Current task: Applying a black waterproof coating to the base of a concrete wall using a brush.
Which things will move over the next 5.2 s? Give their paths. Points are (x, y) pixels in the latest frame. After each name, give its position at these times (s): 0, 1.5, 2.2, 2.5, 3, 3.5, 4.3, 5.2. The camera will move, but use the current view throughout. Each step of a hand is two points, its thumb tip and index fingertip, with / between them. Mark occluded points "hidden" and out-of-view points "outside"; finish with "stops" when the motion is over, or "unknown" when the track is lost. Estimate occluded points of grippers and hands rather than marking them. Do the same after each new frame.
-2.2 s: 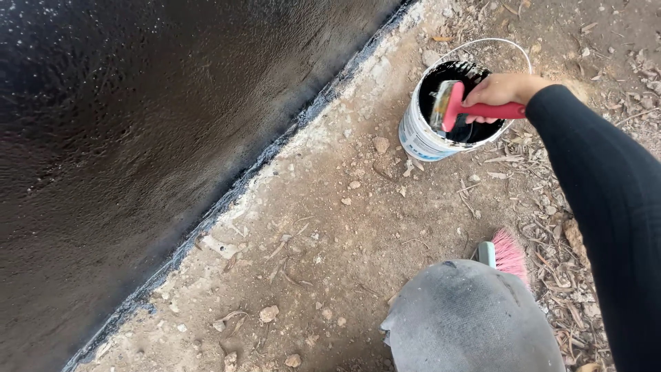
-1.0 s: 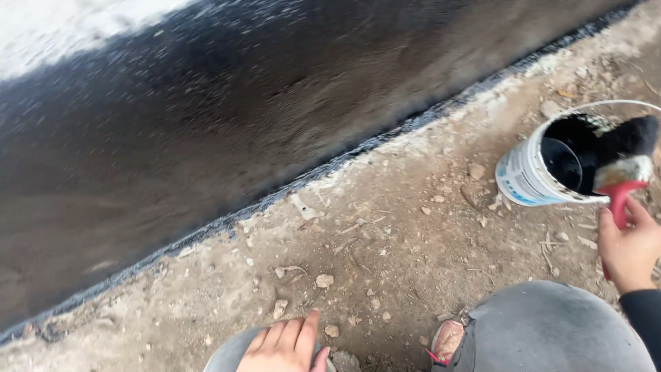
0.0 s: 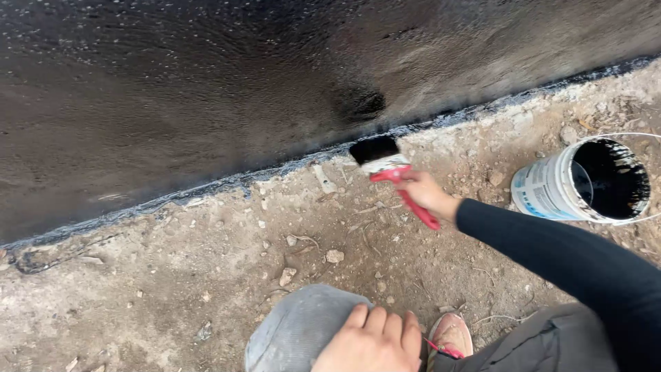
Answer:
wide paintbrush with red handle: (390, 174) (377, 144) (417, 93) (494, 33) (402, 121) (387, 109) (342, 165) (369, 148)
left hand: (409, 352)/(402, 319) (414, 347)/(403, 326) (417, 344)/(403, 325) (417, 342)/(404, 324) (424, 339)/(406, 322) (414, 362)/(399, 319) (407, 357)/(400, 323) (405, 348)/(405, 320)
right hand: (402, 185)/(400, 179) (382, 164)/(378, 148) (444, 116)/(427, 101) (518, 97)/(499, 58) (416, 149)/(418, 136) (391, 136)/(393, 126) (351, 166)/(347, 171) (375, 170)/(374, 158)

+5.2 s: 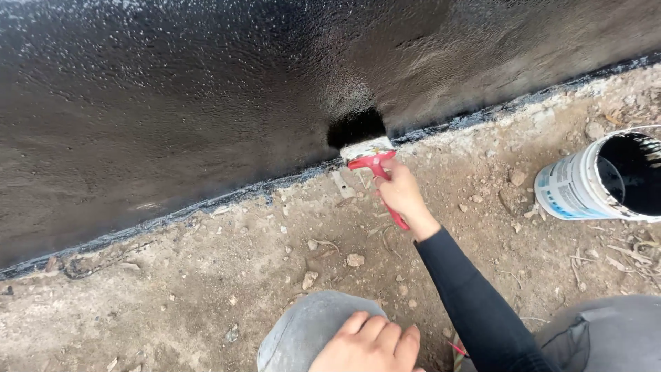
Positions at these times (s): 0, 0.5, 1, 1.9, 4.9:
wide paintbrush with red handle: (371, 159) (436, 111) (429, 115) (356, 172) (648, 189)
left hand: (408, 365)/(408, 335) (423, 371)/(411, 335) outside/(414, 334) (422, 361)/(406, 346) unknown
right hand: (377, 181)/(376, 169) (449, 169)/(450, 124) (422, 154)/(439, 135) (369, 178)/(367, 169) (655, 211)/(660, 209)

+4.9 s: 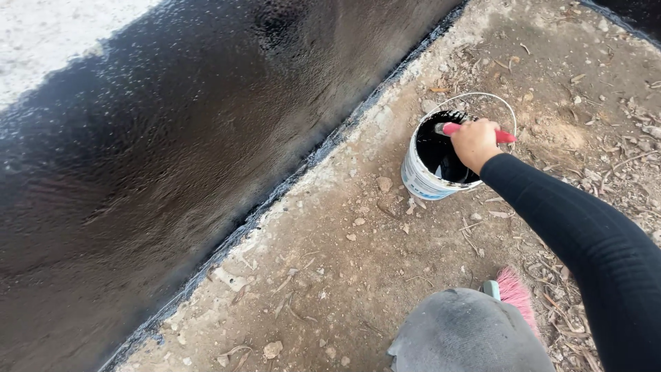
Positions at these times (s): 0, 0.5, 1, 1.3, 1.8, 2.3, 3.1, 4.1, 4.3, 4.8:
wide paintbrush with red handle: (450, 129) (498, 166) (468, 153) (447, 146) (266, 276) (193, 313) (168, 328) (173, 325) (83, 353) (107, 305)
right hand: (465, 143)/(468, 139) (521, 180)/(516, 168) (470, 169)/(468, 172) (458, 162)/(456, 166) (275, 281)/(280, 280) (198, 323)/(202, 329) (181, 339)/(185, 344) (189, 327)/(188, 335) (117, 357)/(120, 366) (131, 322)/(130, 320)

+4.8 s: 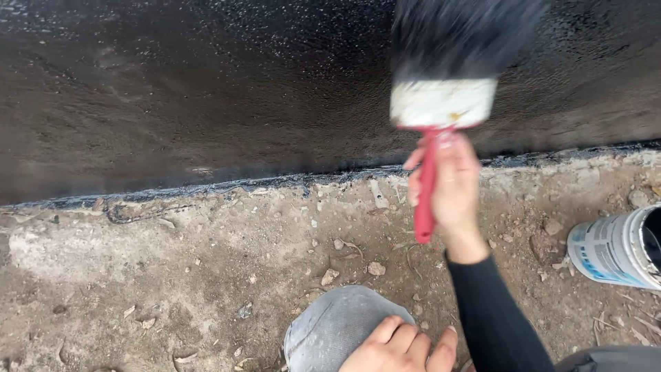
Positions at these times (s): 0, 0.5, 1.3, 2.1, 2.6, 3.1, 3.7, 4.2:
wide paintbrush with red handle: (441, 120) (400, 156) (367, 180) (439, 211) (429, 205) (441, 212) (435, 223) (433, 223)
left hand: (435, 367)/(445, 332) (442, 366)/(444, 335) (429, 352)/(437, 339) (349, 176)/(344, 181) (294, 269)/(297, 265) (357, 174)/(355, 172) (354, 175)/(351, 175) (351, 185)/(352, 187)
right hand: (449, 142)/(430, 142) (411, 171)/(400, 182) (377, 194)/(369, 197) (436, 222)/(427, 221) (428, 216)/(416, 214) (438, 224)/(428, 221) (433, 235)/(424, 234) (432, 234)/(421, 232)

